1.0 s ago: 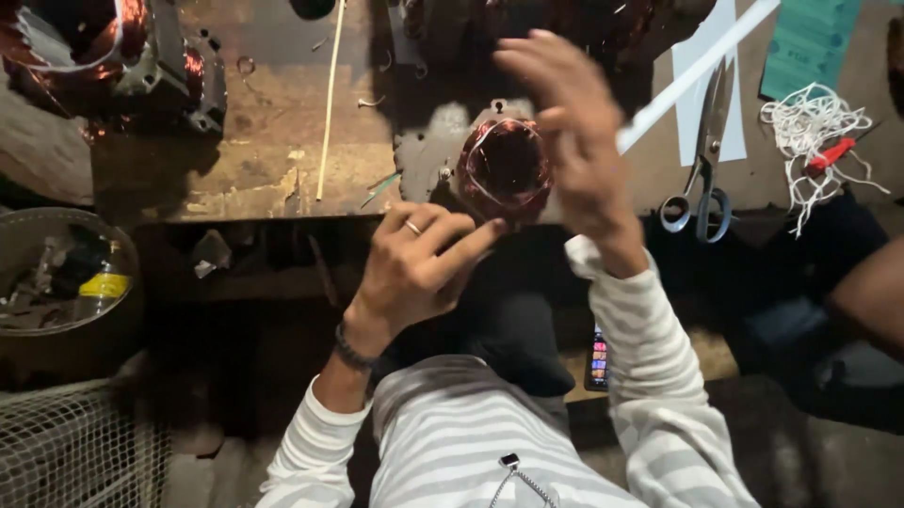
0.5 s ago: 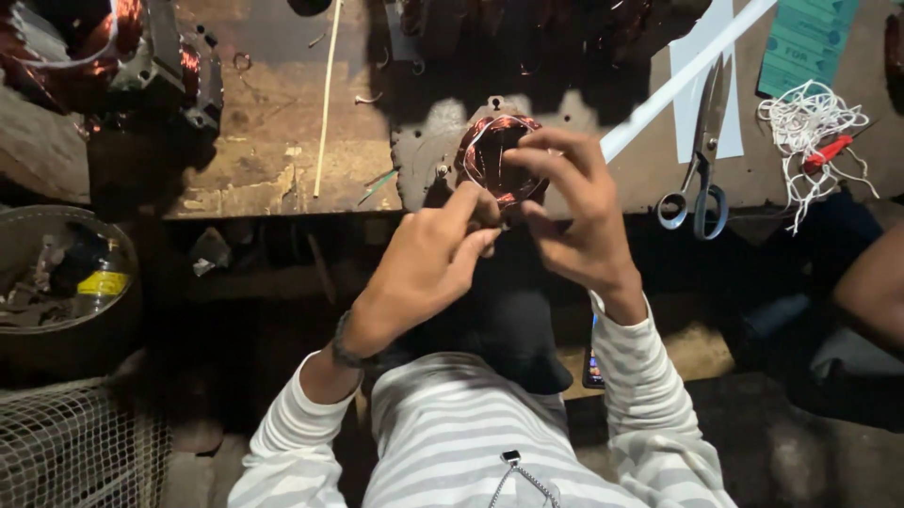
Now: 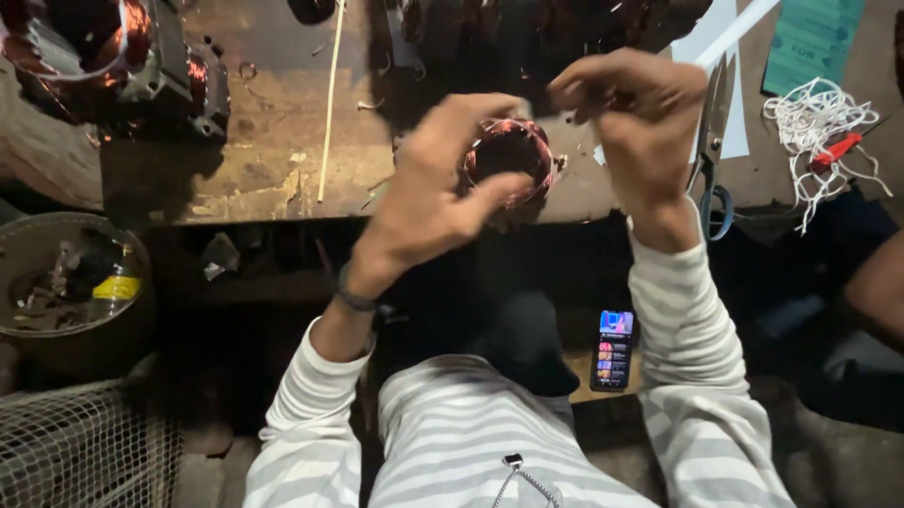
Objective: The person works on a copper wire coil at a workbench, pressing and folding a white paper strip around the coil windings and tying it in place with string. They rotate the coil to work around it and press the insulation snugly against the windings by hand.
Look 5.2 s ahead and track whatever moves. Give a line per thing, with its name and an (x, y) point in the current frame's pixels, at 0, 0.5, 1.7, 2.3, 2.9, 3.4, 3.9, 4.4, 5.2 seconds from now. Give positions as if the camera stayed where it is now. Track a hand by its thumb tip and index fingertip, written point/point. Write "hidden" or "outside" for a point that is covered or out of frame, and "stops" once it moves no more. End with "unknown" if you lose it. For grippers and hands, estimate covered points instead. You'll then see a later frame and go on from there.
left hand: (514, 154)/(502, 97) (373, 70)/(389, 47) (495, 249)/(426, 186) (507, 242)/(472, 214) (376, 255)/(412, 254) (514, 241)/(513, 234) (482, 242)/(493, 254) (452, 253)/(454, 210) (488, 16)/(563, 17)
right hand: (597, 97)/(568, 76) (587, 192)/(634, 109) (511, 241)/(603, 143) (499, 225)/(584, 83) (496, 229)/(575, 88) (500, 236)/(573, 91) (505, 263)/(556, 96) (498, 239)/(586, 117) (472, 228)/(562, 119)

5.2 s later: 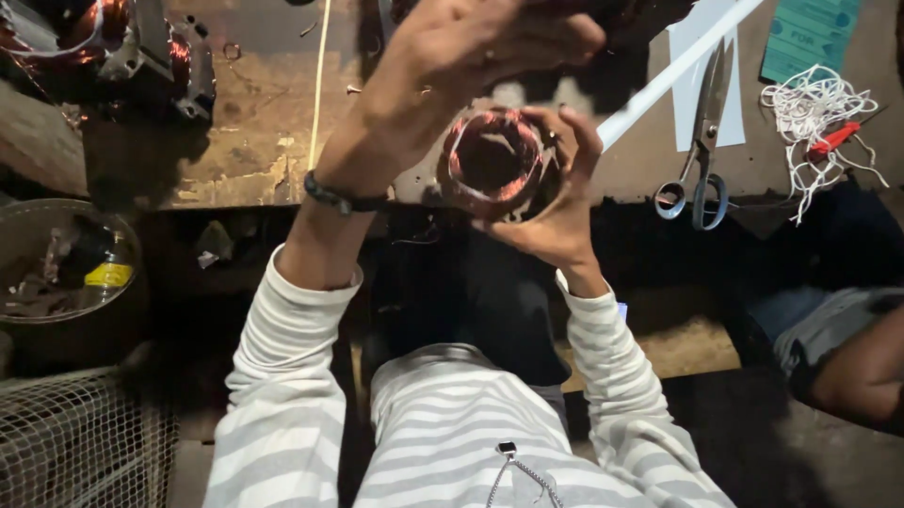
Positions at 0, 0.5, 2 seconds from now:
copper wire coil in metal stator core: (496, 162) (480, 144) (489, 139)
left hand: (493, 7)/(570, 10) (289, 115)/(254, 76) (462, 31)/(484, 12)
right hand: (471, 225)/(565, 115) (443, 199)/(478, 42) (457, 193)/(548, 116)

